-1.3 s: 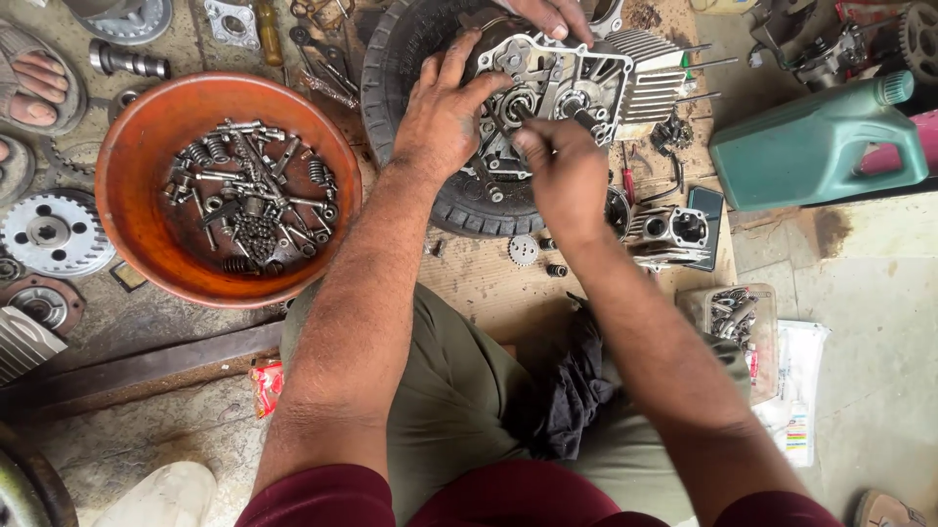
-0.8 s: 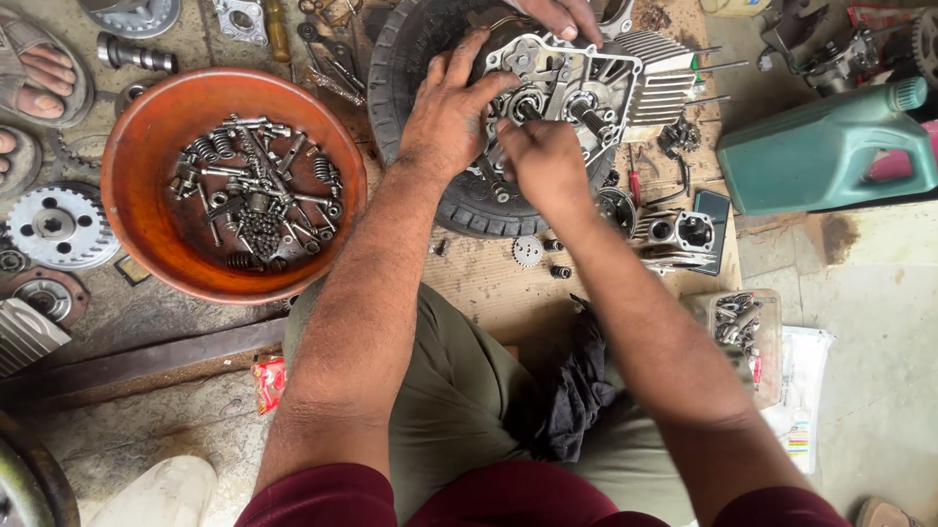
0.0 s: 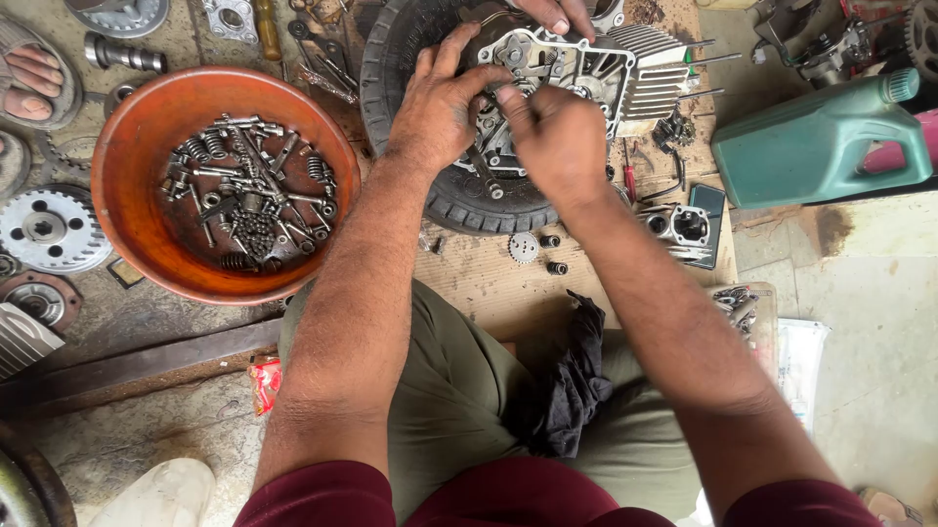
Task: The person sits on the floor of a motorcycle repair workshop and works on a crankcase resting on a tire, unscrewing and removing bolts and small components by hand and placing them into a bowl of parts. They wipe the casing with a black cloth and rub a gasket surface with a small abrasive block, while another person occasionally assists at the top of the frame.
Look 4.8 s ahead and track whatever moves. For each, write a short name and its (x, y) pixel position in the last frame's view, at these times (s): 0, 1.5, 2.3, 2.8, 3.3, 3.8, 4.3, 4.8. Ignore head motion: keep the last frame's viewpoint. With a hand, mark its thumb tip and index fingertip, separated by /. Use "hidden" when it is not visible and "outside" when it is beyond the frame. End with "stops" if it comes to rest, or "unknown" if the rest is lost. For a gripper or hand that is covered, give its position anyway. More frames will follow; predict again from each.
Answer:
left hand: (483, 110)/(506, 82) (471, 109)/(503, 77) (467, 103)/(501, 77) (467, 100)/(490, 52) (473, 100)/(477, 89) (477, 116)/(474, 29) (483, 119)/(481, 42) (484, 116)/(481, 45)
right hand: (495, 104)/(521, 126) (473, 155)/(498, 120) (506, 129)/(536, 108) (491, 115)/(491, 142) (483, 151)/(492, 117) (531, 89)/(531, 72) (505, 111)/(494, 101) (500, 111)/(505, 100)

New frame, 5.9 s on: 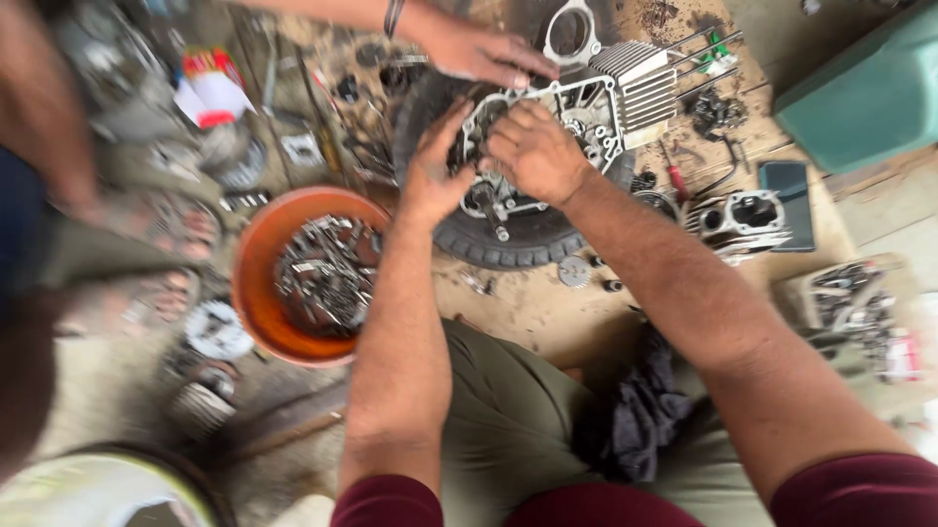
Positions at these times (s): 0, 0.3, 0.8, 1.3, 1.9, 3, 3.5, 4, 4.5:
left hand: (470, 165)/(470, 102) (460, 140)/(463, 100) (464, 123)/(464, 100) (465, 123)/(465, 97) (483, 136)/(470, 92) (505, 169)/(484, 122) (508, 180)/(487, 127) (501, 178)/(484, 131) (500, 181)/(486, 141)
right hand: (483, 166)/(495, 145) (467, 180)/(487, 141) (469, 178)/(494, 149) (464, 163)/(501, 151) (528, 169)/(496, 120) (509, 167)/(508, 114) (510, 173)/(505, 122) (507, 174)/(504, 135) (508, 182)/(513, 147)

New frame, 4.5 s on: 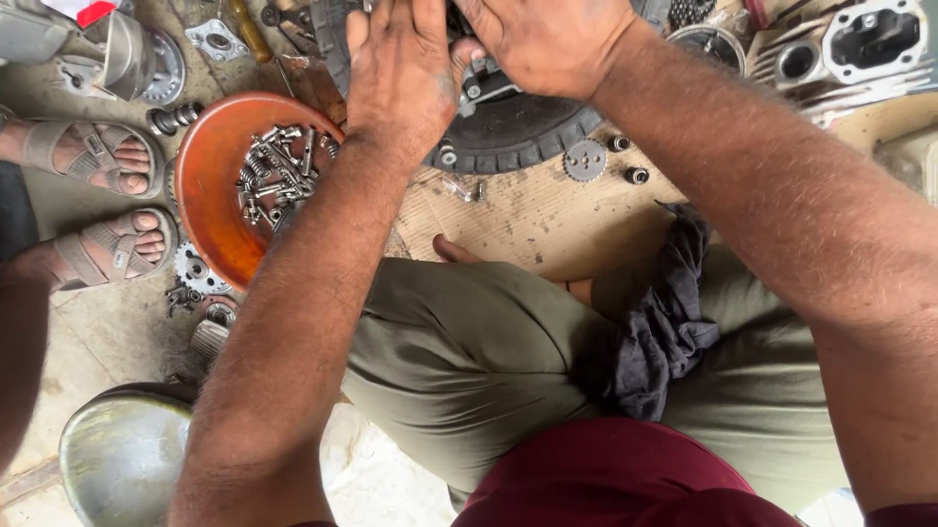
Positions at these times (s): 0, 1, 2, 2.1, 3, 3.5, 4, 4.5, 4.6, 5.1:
black cloth: (657, 325) (657, 325) (657, 325) (657, 325) (657, 325) (657, 325) (622, 334) (637, 372) (619, 343) (682, 352)
left hand: (475, 44)/outside outside (558, 216)/(559, 213) (568, 218)/(584, 205) (479, 37)/(456, 7) (459, 35)/(452, 7) (419, 58)/(409, 22) (621, 326)/(658, 303) (616, 302)/(661, 291) (701, 424)/(642, 302)
right hand: (476, 48)/outside (620, 178)/(636, 112) (628, 172)/(628, 160) (634, 164)/(630, 150) (595, 184)/(587, 171) (594, 192)/(586, 178) (625, 328)/(618, 284) (648, 327)/(639, 294) (642, 333)/(628, 280) (693, 283)/(692, 248)

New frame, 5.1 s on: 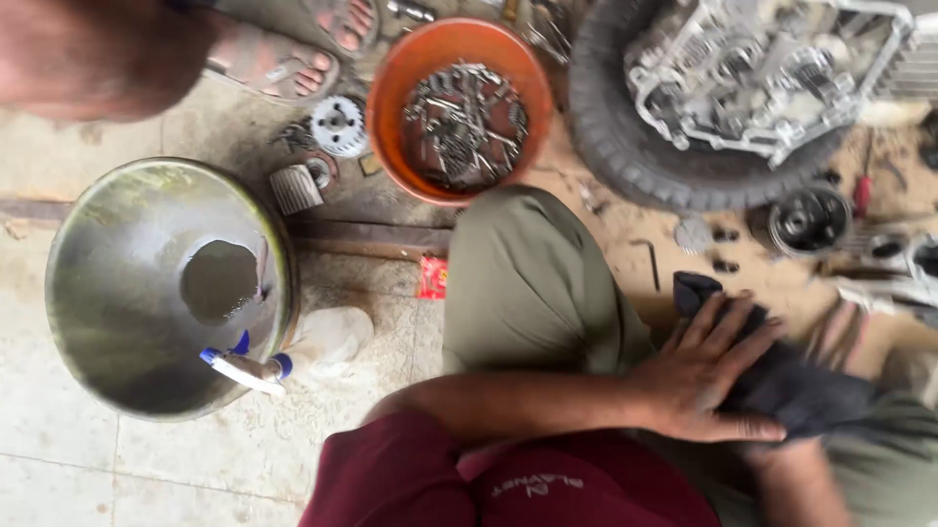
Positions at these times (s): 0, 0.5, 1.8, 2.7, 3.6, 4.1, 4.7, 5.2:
black cloth: (784, 378) (695, 387) (711, 352) (759, 235) (734, 171) (732, 160) (728, 271) (666, 355)
small yellow square pad with gray rim: (369, 164) (369, 164) (750, 344) outside outside outside outside (772, 39)
left hand: (773, 444)/(779, 319) (451, 149)/(442, 146) (734, 344)/(727, 331) outside/(671, 0) outside outside outside (743, 63)/(732, 56)
right hand: (784, 345)/(791, 321) (710, 365)/(710, 339) (749, 365)/(733, 335) (802, 174)/(824, 169) (750, 161)/(772, 153) (722, 187)/(757, 154) (749, 253)/(756, 245) (686, 372)/(703, 330)

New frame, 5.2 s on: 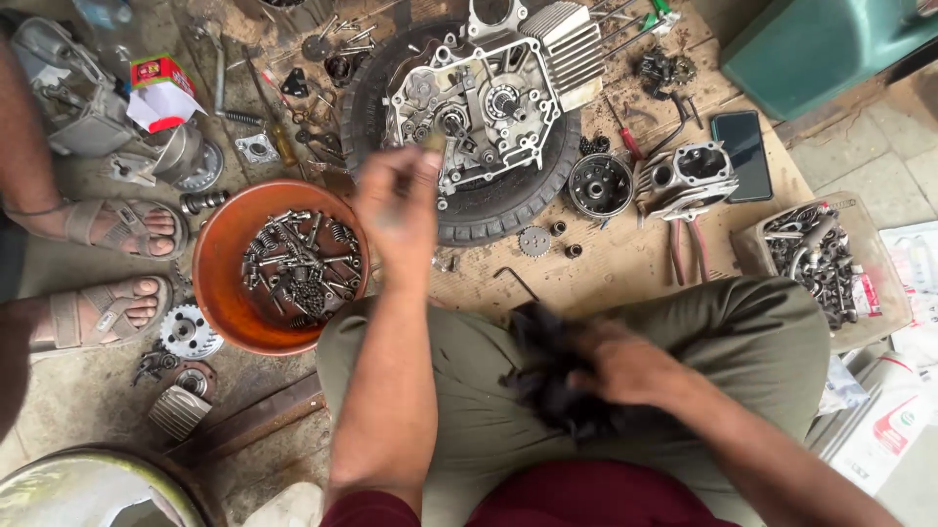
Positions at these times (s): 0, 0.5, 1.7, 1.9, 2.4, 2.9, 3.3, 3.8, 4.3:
black cloth: (560, 376) (593, 381) (600, 390) stops
left hand: (433, 161)/(423, 159) (531, 171)/(527, 165) (536, 173)/(528, 159) (529, 186)/(528, 168) (534, 195)/(522, 163) (551, 216)/(531, 168) (568, 223)/(544, 169) (559, 230)/(533, 169) (577, 337)/(523, 286)
right hand: (580, 382)/(574, 338) (555, 338)/(546, 313) (569, 340)/(566, 317) (568, 340)/(562, 315) (569, 338)/(563, 314) (565, 336)/(555, 310) (564, 336)/(555, 313) (562, 334)/(553, 310) (566, 329)/(560, 306)

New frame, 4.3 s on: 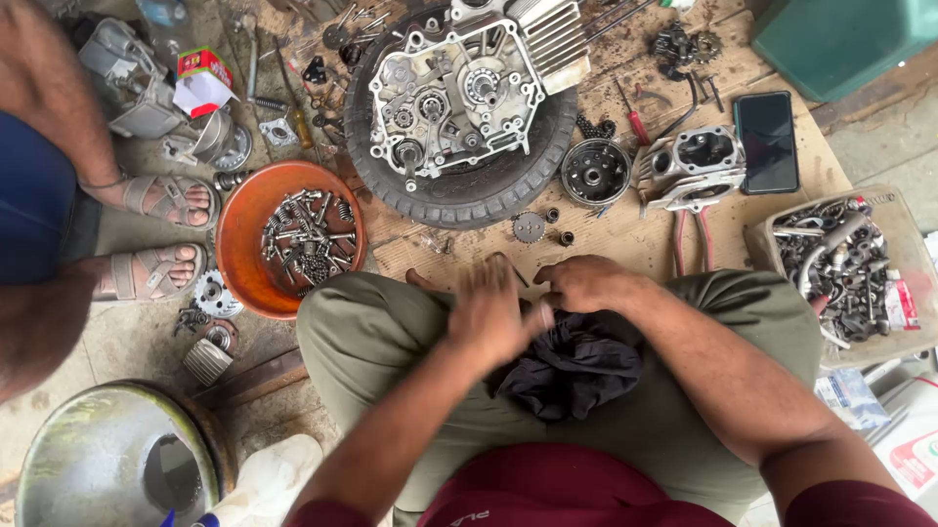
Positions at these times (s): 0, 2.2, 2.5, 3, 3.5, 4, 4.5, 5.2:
left hand: (548, 314)/(503, 262) (389, 385)/(307, 337) (382, 309)/(340, 286) (367, 298)/(339, 285) (354, 305)/(336, 299) (192, 331)/(199, 326) (292, 266)/(284, 257) (371, 243)/(371, 242)

